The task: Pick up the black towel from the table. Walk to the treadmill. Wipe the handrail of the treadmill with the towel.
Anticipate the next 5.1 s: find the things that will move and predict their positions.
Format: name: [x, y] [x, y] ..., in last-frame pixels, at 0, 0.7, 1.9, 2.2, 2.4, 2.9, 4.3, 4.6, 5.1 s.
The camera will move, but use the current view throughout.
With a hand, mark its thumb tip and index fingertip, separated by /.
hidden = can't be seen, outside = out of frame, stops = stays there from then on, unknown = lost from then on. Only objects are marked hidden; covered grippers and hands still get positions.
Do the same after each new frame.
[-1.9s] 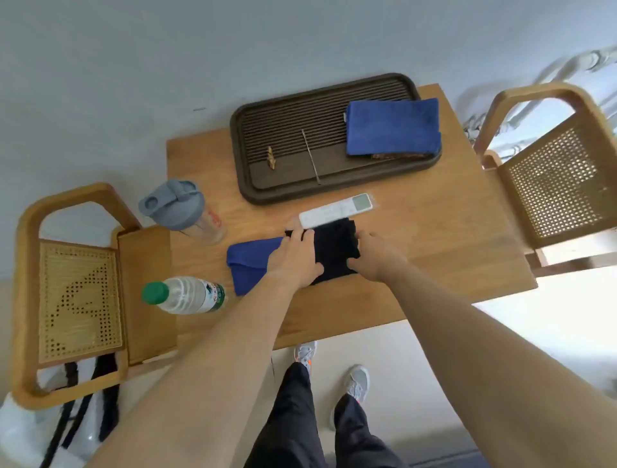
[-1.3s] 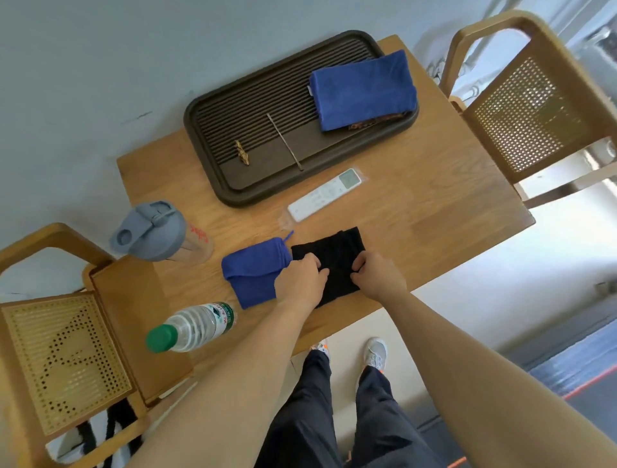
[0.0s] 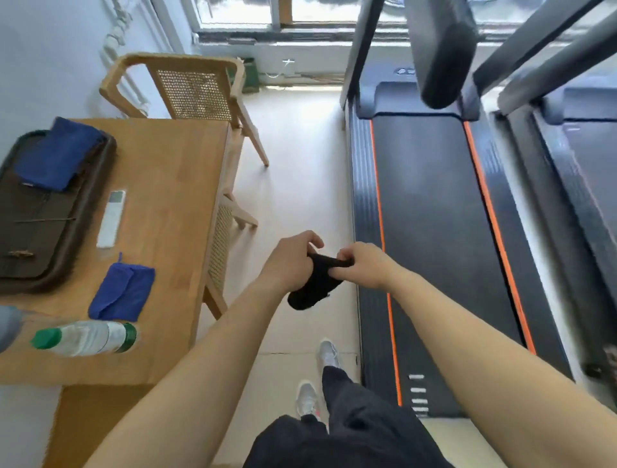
black towel: [317, 279] [483, 364] [607, 157] [586, 69] [543, 49] [465, 23] [448, 56] [451, 48] [450, 13]
left hand: [302, 258]/[321, 245] [468, 314]/[461, 311] outside outside outside outside [427, 50]/[430, 60] [433, 29]/[450, 36] [437, 23]/[447, 28]
right hand: [331, 271]/[342, 276] [509, 331]/[514, 354] outside outside outside outside [451, 93]/[455, 66] [453, 71]/[455, 67] [457, 22]/[457, 24]

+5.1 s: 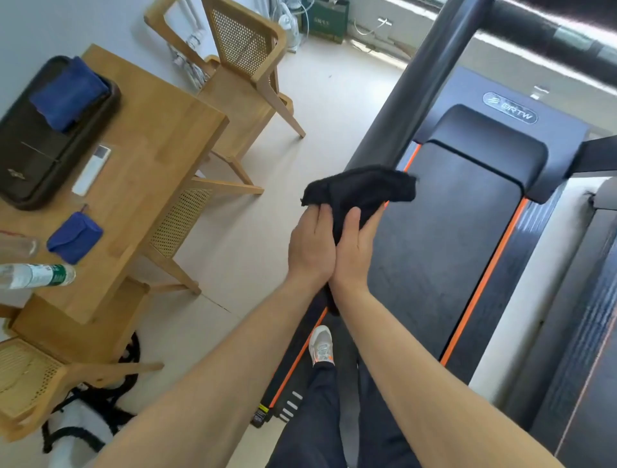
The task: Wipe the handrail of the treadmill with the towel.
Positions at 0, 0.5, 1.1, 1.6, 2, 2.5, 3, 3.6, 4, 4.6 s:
black towel: [352, 195] [376, 160] [432, 59] [427, 72] [456, 23] outside outside outside outside outside
left hand: [325, 203]/[341, 209] [395, 102]/[387, 125] [445, 5]/[424, 54] [429, 31]/[403, 83] outside/[467, 7] outside outside outside outside outside
right hand: [353, 208]/[381, 194] [403, 126]/[398, 136] [462, 36]/[455, 55] [430, 75]/[437, 70] outside outside outside outside outside outside

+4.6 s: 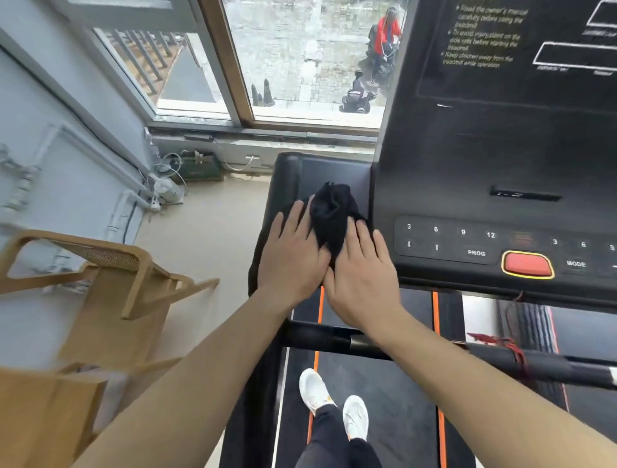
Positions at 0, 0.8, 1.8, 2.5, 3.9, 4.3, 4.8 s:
black towel: [332, 227] [319, 216] [309, 201] [315, 202] [347, 172] [344, 167] [321, 256]
left hand: [325, 240]/[323, 204] [311, 229]/[311, 212] [305, 223]/[305, 207] [311, 216]/[303, 212] [336, 187]/[334, 159] [339, 170]/[337, 157] [310, 280]/[304, 253]
right hand: [331, 260]/[346, 230] [337, 219]/[338, 214] [326, 212]/[323, 200] [328, 219]/[325, 216] [349, 215]/[362, 194] [340, 185]/[355, 159] [325, 309]/[342, 266]

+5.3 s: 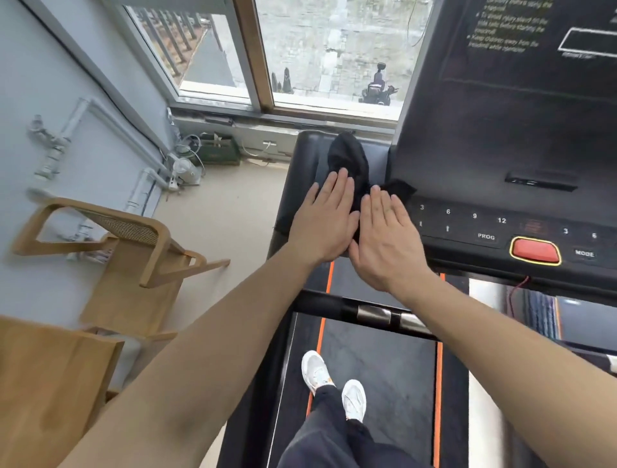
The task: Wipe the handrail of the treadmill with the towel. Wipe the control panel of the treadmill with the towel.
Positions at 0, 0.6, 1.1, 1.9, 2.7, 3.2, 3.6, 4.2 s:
black towel: [358, 193] [322, 210] [349, 268] [332, 323] [348, 327] [369, 315] [370, 340] [404, 320]
left hand: [354, 210]/[346, 179] [311, 251]/[308, 212] [331, 287]/[337, 272] [319, 307]/[317, 300] [334, 323]/[331, 307] [345, 304]/[353, 304] [374, 333]/[372, 318] [393, 324]/[394, 312]
right hand: [352, 233]/[375, 198] [342, 244]/[333, 213] [364, 292]/[355, 274] [339, 320]/[340, 307] [359, 333]/[360, 320] [384, 324]/[382, 308] [384, 331]/[390, 315] [422, 341]/[420, 322]

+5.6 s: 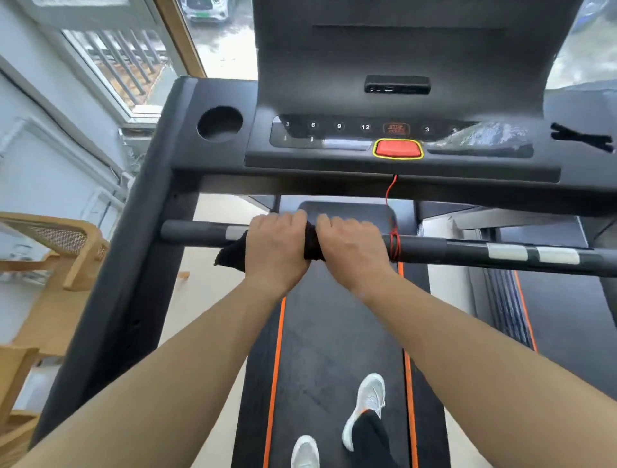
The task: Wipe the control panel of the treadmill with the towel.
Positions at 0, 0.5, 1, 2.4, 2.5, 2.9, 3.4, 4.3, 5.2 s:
black towel: [311, 242] [322, 245] [325, 274] [442, 264] [442, 254] [444, 252] [446, 270] [469, 254] [440, 244]
left hand: [296, 249]/[296, 237] [323, 249]/[313, 232] [323, 261]/[312, 245] [425, 259]/[427, 237] [428, 255]/[426, 243] [432, 266]/[425, 249] [441, 271]/[439, 253] [455, 253]/[456, 249] [491, 258]/[507, 249]
right hand: [337, 251]/[329, 237] [342, 243]/[340, 231] [337, 264]/[340, 250] [450, 271]/[459, 250] [446, 261]/[455, 248] [448, 255]/[464, 253] [449, 271]/[459, 258] [475, 256]/[483, 252] [526, 262]/[538, 259]

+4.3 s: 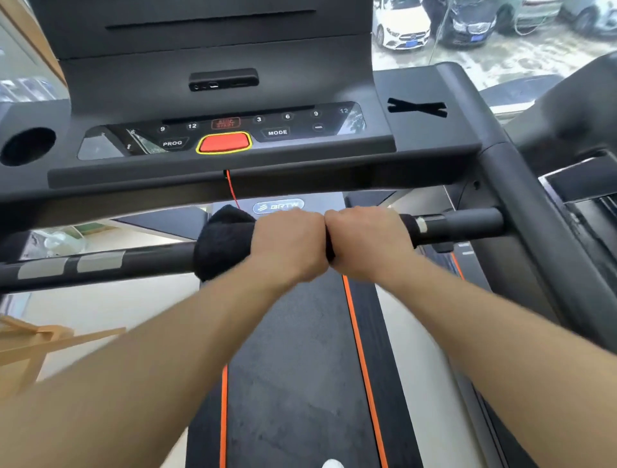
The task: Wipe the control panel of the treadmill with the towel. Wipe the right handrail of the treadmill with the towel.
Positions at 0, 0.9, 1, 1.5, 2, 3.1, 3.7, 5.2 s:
black towel: [328, 243] [298, 238] [295, 241] [312, 241] [332, 233] [414, 259] [405, 229] [93, 92]
left hand: [314, 245]/[313, 240] [355, 243]/[363, 231] [363, 239]/[366, 231] [385, 239]/[387, 228] [400, 237]/[407, 226] [436, 257]/[431, 243] [365, 247]/[379, 225] [103, 111]/[67, 93]
right hand: [337, 245]/[339, 238] [392, 241]/[396, 235] [388, 239]/[392, 230] [422, 235]/[422, 227] [447, 226]/[440, 224] [449, 258]/[440, 243] [449, 251]/[431, 229] [107, 118]/[102, 89]

